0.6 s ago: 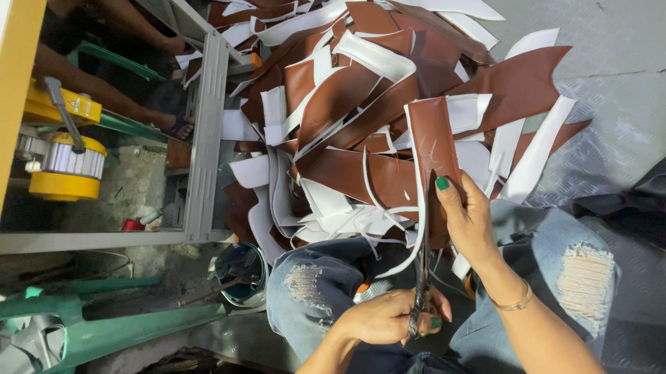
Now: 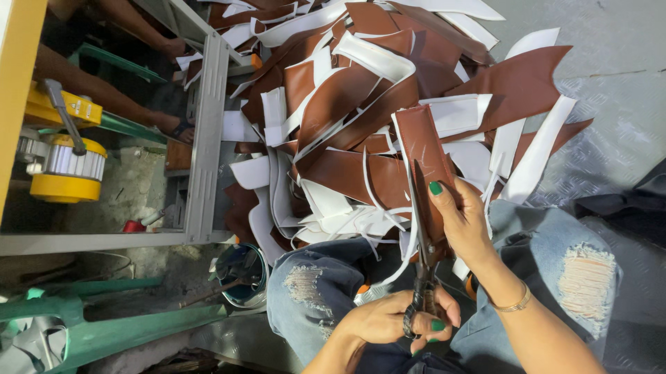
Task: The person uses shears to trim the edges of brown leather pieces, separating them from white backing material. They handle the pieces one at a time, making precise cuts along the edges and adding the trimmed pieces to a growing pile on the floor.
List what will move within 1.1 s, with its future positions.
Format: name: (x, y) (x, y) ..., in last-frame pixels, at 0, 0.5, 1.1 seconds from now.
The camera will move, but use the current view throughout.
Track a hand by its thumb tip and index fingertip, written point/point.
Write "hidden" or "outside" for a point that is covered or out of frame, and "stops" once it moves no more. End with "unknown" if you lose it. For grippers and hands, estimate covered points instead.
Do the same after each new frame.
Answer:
black-handled metal shears: (424, 256) (417, 249) (407, 240)
brown leather strip with white backing: (427, 166) (412, 174) (403, 181)
left hand: (435, 327)/(451, 325) (429, 320)/(450, 311) (425, 306)/(443, 300)
right hand: (434, 188)/(426, 174) (425, 198)/(415, 189) (419, 208)/(409, 198)

